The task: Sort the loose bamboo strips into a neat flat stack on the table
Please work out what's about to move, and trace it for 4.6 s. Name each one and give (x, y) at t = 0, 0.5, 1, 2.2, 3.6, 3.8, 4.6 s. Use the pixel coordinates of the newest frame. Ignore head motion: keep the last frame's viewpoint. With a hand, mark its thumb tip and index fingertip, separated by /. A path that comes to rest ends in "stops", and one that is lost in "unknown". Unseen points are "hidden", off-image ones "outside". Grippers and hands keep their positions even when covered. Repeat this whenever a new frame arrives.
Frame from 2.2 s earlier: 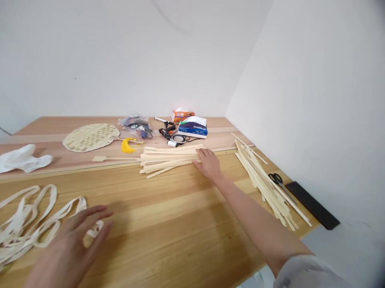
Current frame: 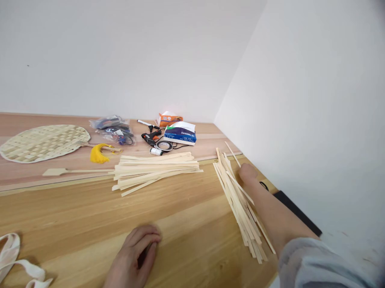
bundle of bamboo strips: (239, 203) (239, 203) (239, 203) (254, 198) (248, 206) (252, 203) (237, 223)
left hand: (157, 241)/(162, 243) (156, 243)/(162, 245) (156, 247)/(161, 246) (153, 250)/(160, 253) (153, 250)/(160, 255) (152, 250)/(160, 254) (218, 216)/(210, 213)
right hand: (236, 170)/(241, 168) (237, 171)/(241, 169) (255, 198)/(259, 200) (243, 188)/(248, 186) (235, 197)/(240, 195) (240, 193)/(244, 192) (222, 217)/(222, 222)

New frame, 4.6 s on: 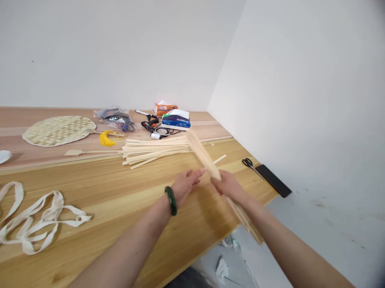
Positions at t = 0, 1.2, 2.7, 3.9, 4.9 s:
bundle of bamboo strips: (221, 181) (176, 202) (173, 205) (172, 204) (160, 179)
long flat black case: (274, 181) (274, 181) (270, 180) (265, 177) hidden
left hand: (205, 171)/(201, 173) (176, 178)/(176, 184) (171, 186)/(174, 188) (173, 185)/(174, 186) (168, 161)/(168, 176)
right hand: (211, 179)/(211, 183) (294, 270)/(299, 286) (261, 187)/(268, 183) (267, 184)/(268, 180) (168, 185)/(165, 183)

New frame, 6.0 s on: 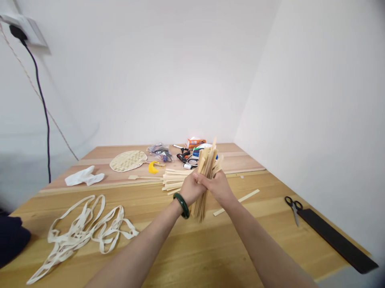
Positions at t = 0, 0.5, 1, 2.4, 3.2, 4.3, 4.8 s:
bundle of bamboo strips: (205, 178) (206, 178) (195, 178) (180, 187) (185, 199) (192, 177) (192, 177)
left hand: (212, 181)/(212, 172) (212, 185)/(210, 178) (208, 184)/(204, 179) (179, 166)/(177, 176) (170, 185)/(177, 189) (184, 214)/(182, 213) (191, 220)/(187, 219)
right hand: (194, 174)/(199, 162) (198, 161)/(204, 153) (194, 180)/(203, 155) (186, 208)/(191, 178) (182, 214)/(191, 220) (226, 190)/(224, 191) (241, 208)/(238, 204)

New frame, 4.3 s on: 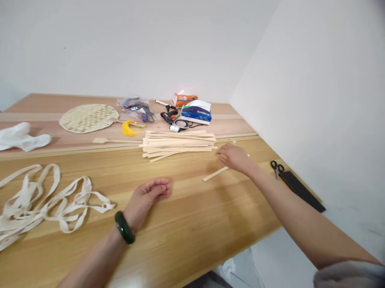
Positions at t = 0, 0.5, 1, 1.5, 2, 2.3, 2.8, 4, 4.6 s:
single bamboo strip: (225, 168) (232, 171) (230, 169) (196, 169) (166, 202) (136, 211) stops
left hand: (171, 185)/(169, 182) (180, 193)/(175, 189) (188, 189)/(182, 186) (183, 169)/(181, 171) (150, 181)/(147, 187) (120, 191)/(116, 198) (170, 162)/(176, 160) (174, 148)/(175, 136) (174, 147)/(175, 136)
right hand: (219, 155)/(216, 155) (231, 172)/(228, 168) (236, 170)/(234, 172) (198, 170)/(200, 168) (209, 157)/(206, 159) (200, 157)/(200, 160) (215, 173)/(215, 176) (195, 165)/(194, 158) (183, 154)/(181, 157)

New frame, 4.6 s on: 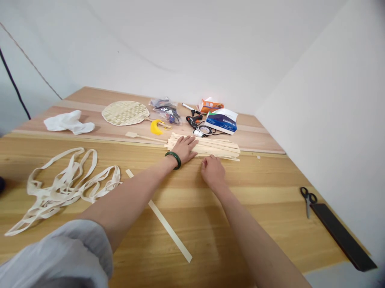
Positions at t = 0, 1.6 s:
left hand: (195, 153)/(198, 142) (207, 159)/(205, 134)
right hand: (204, 162)/(202, 164) (294, 247)/(294, 255)

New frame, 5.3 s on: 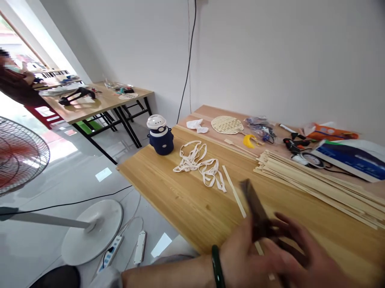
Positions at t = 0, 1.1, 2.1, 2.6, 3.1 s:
long flat black case: (259, 214) (136, 165) (131, 163) stops
navy jug with white lid: (160, 135) (160, 135) (160, 137) (171, 128) (179, 131)
left hand: (287, 258)/(273, 214) (143, 170)/(136, 158) (169, 143)/(151, 131) (172, 126)/(166, 124) (167, 137)/(163, 133)

